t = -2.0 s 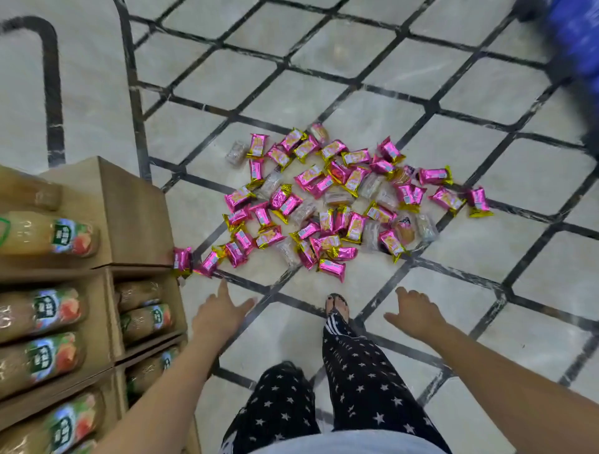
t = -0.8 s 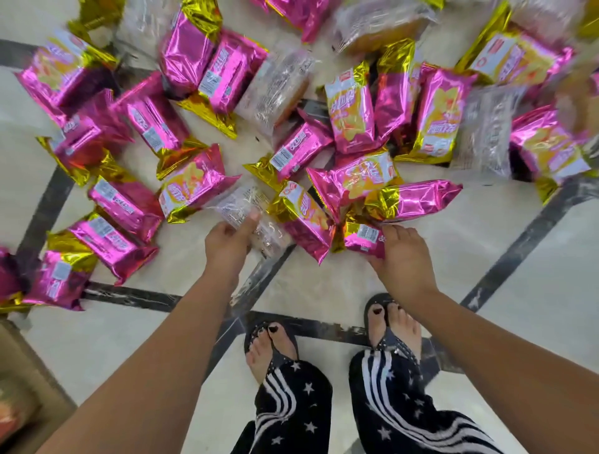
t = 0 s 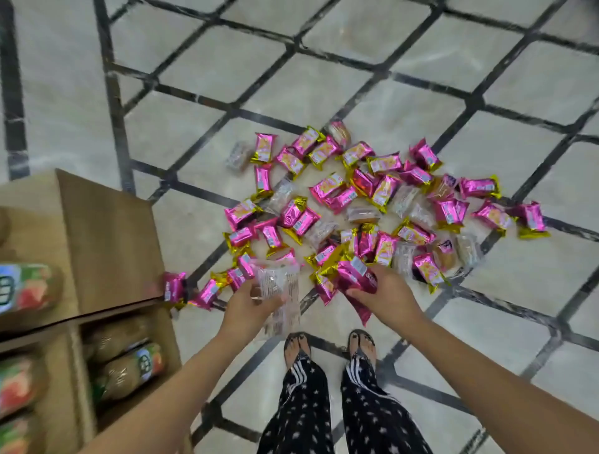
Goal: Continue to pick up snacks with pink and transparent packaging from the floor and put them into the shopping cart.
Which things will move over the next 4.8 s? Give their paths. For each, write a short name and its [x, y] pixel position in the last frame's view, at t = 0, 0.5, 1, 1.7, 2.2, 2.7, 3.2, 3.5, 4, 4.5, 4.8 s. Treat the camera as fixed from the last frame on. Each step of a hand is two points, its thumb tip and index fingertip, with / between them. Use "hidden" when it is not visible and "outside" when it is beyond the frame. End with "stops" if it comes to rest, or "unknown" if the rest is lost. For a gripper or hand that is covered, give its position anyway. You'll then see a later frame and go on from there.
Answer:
clear-wrapped snack pack: [278, 296] outside outside hidden outside hidden hidden hidden hidden hidden hidden
pink and gold snack pack: [357, 284] [304, 356] outside outside outside outside outside outside outside stops
left hand: [284, 295]/[270, 289] outside outside unknown
right hand: [345, 289]/[359, 274] [271, 448]/[331, 437] outside outside unknown

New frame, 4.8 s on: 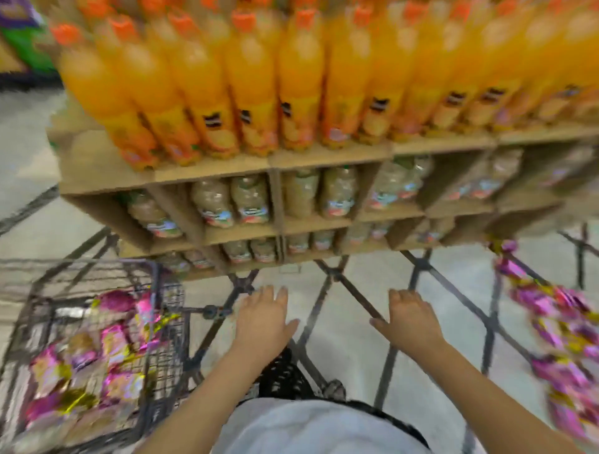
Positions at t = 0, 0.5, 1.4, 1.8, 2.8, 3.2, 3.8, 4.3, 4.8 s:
pink and gold snack pack: hidden hidden [594, 398] [594, 398] [594, 398] [594, 398] [596, 398] outside outside
left hand: [299, 311]/[285, 279] [398, 362]/[393, 320] [549, 335]/[556, 305] outside outside outside outside/[595, 396] outside outside
right hand: [367, 313]/[388, 294] [476, 399]/[505, 397] outside outside outside outside outside outside outside

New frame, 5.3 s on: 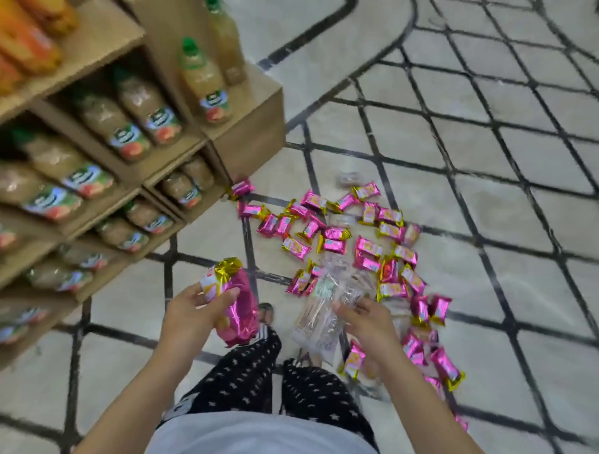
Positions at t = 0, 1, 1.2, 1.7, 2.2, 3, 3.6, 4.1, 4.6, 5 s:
pink and gold snack pack: [232, 301] outside outside outside outside hidden hidden hidden hidden hidden
clear-wrapped snack pack: [328, 309] outside outside outside outside hidden hidden hidden hidden hidden
left hand: [239, 292]/[226, 290] outside outside outside unknown
right hand: [332, 300]/[347, 308] outside outside outside outside outside outside outside [41, 370]/[93, 371] [83, 240]/[128, 249]

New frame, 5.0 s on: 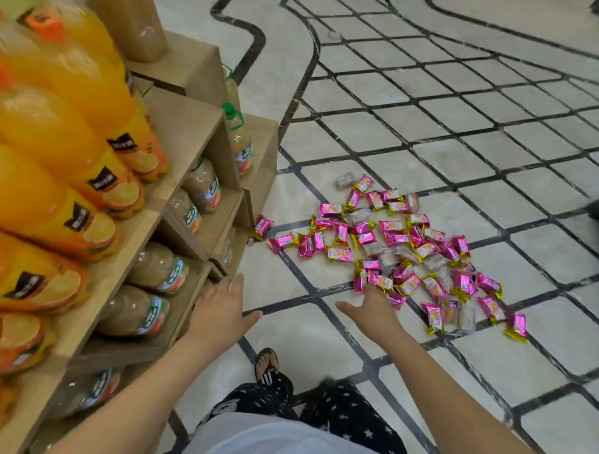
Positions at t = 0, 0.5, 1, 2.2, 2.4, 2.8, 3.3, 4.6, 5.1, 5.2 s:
pink and gold snack pack: [283, 242] [283, 242] [283, 242] [291, 190] [297, 150] [298, 123] [243, 262] hidden hidden hidden
pink and gold snack pack: [305, 245] [305, 245] [305, 245] [316, 195] [322, 159] [331, 129] [267, 211] outside hidden hidden
left hand: [262, 307]/[239, 268] [286, 221]/[270, 200] [285, 214]/[275, 205] [296, 192]/[287, 193] [303, 149]/[293, 155] [304, 123]/[298, 133] [249, 257]/[249, 265] unknown
right hand: [337, 299]/[360, 291] [346, 216]/[363, 217] [312, 220]/[322, 221] [314, 195]/[319, 196] [320, 159]/[326, 160] [330, 129]/[339, 128] [265, 215]/[273, 205] outside unknown

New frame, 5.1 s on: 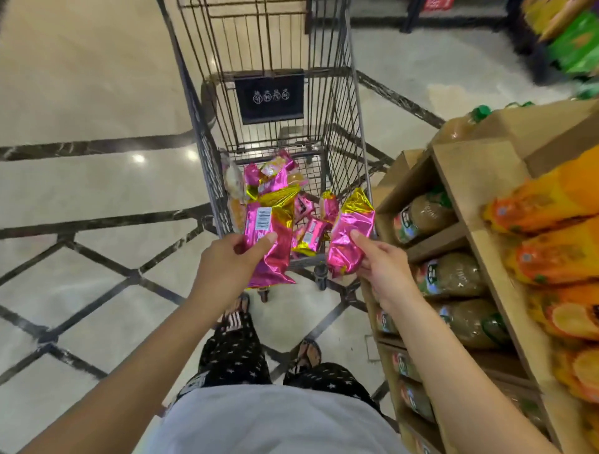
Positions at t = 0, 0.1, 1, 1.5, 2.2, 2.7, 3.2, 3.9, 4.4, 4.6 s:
pink and gold snack pack: [270, 236] [267, 211] [267, 176] hidden hidden hidden hidden hidden hidden hidden
pink and gold snack pack: [350, 232] [340, 216] hidden hidden hidden hidden hidden hidden hidden hidden
left hand: [273, 230]/[260, 252] [270, 205]/[261, 224] [296, 258]/[304, 227] outside outside outside outside outside outside outside
right hand: [351, 234]/[347, 240] [340, 218]/[337, 227] [325, 326]/[350, 353] outside outside outside outside outside outside outside

